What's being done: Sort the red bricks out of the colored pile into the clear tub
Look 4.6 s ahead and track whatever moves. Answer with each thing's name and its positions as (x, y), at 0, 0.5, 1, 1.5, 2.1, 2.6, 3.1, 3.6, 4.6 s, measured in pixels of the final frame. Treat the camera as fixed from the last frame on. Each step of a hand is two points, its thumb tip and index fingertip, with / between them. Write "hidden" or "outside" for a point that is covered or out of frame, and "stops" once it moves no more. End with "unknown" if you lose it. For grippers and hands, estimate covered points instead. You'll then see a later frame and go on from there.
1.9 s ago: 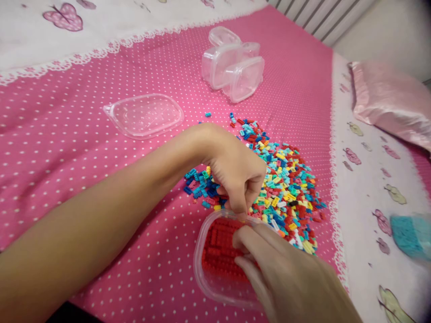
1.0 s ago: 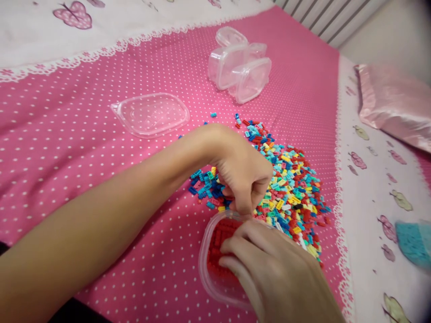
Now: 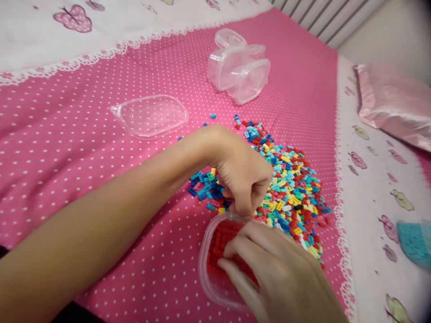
clear tub of red bricks: (240, 263) (240, 263) (241, 263) (246, 260) (246, 260) (248, 257) (250, 243) (255, 247) (255, 250)
left hand: (254, 222)/(255, 219) (246, 226)/(247, 229) (247, 221)/(247, 227) (244, 215)/(243, 222) (246, 216)/(244, 222) (246, 214)/(242, 217) (252, 220)/(247, 215) (259, 236)/(250, 218) (258, 239)/(249, 218)
right hand: (236, 254)/(232, 263) (237, 254)/(233, 263) (228, 246)/(230, 260) (270, 257)/(279, 270) (260, 242)/(257, 261) (316, 235)/(318, 243) (325, 172)/(317, 157) (310, 177)/(312, 161) (331, 175)/(320, 169)

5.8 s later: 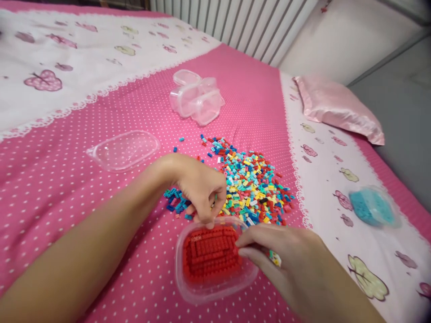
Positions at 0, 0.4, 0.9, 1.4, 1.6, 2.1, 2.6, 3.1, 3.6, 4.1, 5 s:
small red brick: (237, 246) (249, 246) (231, 254) (226, 255) (226, 256) (227, 255) (226, 255) (226, 254) (226, 255) stops
right hand: (243, 246)/(238, 257) (267, 245)/(246, 252) (244, 245)/(239, 262) (241, 241)/(235, 263) (239, 241)/(235, 262) (241, 242)/(235, 261) (240, 241)/(234, 260) (240, 240)/(234, 258) (238, 240)/(234, 260) (238, 241)/(235, 261) (237, 244)/(236, 259)

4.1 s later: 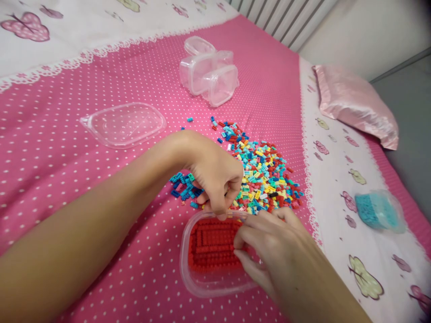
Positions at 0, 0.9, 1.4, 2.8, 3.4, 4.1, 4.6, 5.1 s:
right hand: (248, 234)/(244, 254) (246, 236)/(244, 252) (246, 238)/(244, 254) (244, 232)/(241, 254) (246, 234)/(241, 255) (243, 232)/(241, 254) (241, 237)/(239, 253) (219, 255)/(230, 244)

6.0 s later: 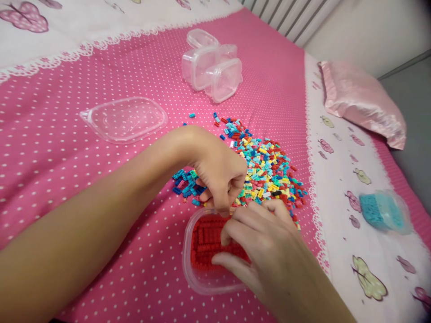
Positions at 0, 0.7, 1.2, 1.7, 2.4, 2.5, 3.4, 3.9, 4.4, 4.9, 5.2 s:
clear tub of red bricks: (225, 250) (225, 250) (225, 251) (226, 250) (226, 249) (226, 249) (226, 249) (226, 250) (230, 249) (253, 253) (262, 253)
left hand: (222, 214)/(219, 214) (219, 211)/(219, 214) (220, 211)/(220, 214) (221, 211)/(218, 213) (220, 211)/(219, 217) (221, 212)/(219, 216) (220, 211)/(218, 215) (219, 210)/(220, 215) (221, 210)/(221, 213) (227, 215)/(224, 208) (257, 176)/(243, 175)
right hand: (215, 254)/(227, 248) (205, 250)/(223, 247) (206, 247)/(223, 247) (215, 252)/(232, 246) (224, 244)/(234, 241) (223, 246)/(234, 241) (221, 253)/(232, 244) (218, 239)/(229, 246) (269, 219)/(270, 228) (301, 189)/(293, 185) (303, 181)/(302, 163)

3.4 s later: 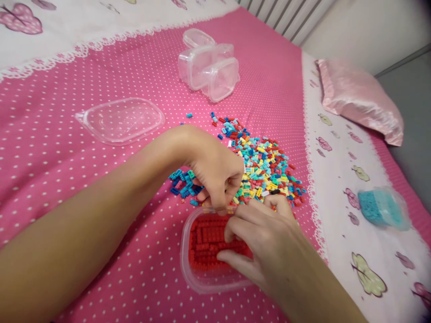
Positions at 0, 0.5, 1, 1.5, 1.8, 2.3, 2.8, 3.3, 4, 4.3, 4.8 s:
clear tub of red bricks: (223, 249) (223, 250) (227, 249) (250, 253) (259, 253) stops
left hand: (218, 211)/(216, 215) (217, 210)/(218, 215) (219, 210)/(219, 213) (225, 215)/(221, 208) (254, 176)/(240, 175) (245, 151)/(242, 154) (255, 166)/(247, 162) (249, 163)/(245, 161) stops
right hand: (220, 254)/(230, 244) (217, 239)/(227, 246) (267, 218)/(268, 227) (299, 187)/(291, 184) (301, 179)/(300, 161) (288, 178)/(282, 162) (301, 178)/(296, 173) (294, 189)/(291, 187) (282, 183)/(282, 180) (287, 184)/(285, 184) (291, 180)/(288, 174)

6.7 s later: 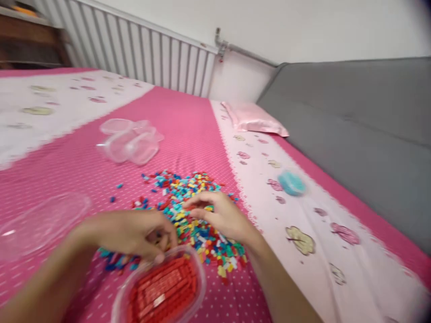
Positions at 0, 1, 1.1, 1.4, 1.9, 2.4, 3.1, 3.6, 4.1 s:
clear tub of red bricks: hidden (154, 315) (154, 316) (154, 316) (156, 314) (157, 314) (164, 306) (164, 302) (162, 300)
small red brick: (186, 210) outside outside outside hidden hidden hidden hidden hidden
right hand: (188, 212)/(182, 213) (161, 320)/outside (161, 321)/outside outside (163, 311)/outside (214, 212)/(209, 207) (208, 195)/(204, 184) (211, 190)/(214, 175) (205, 185)/(204, 179)

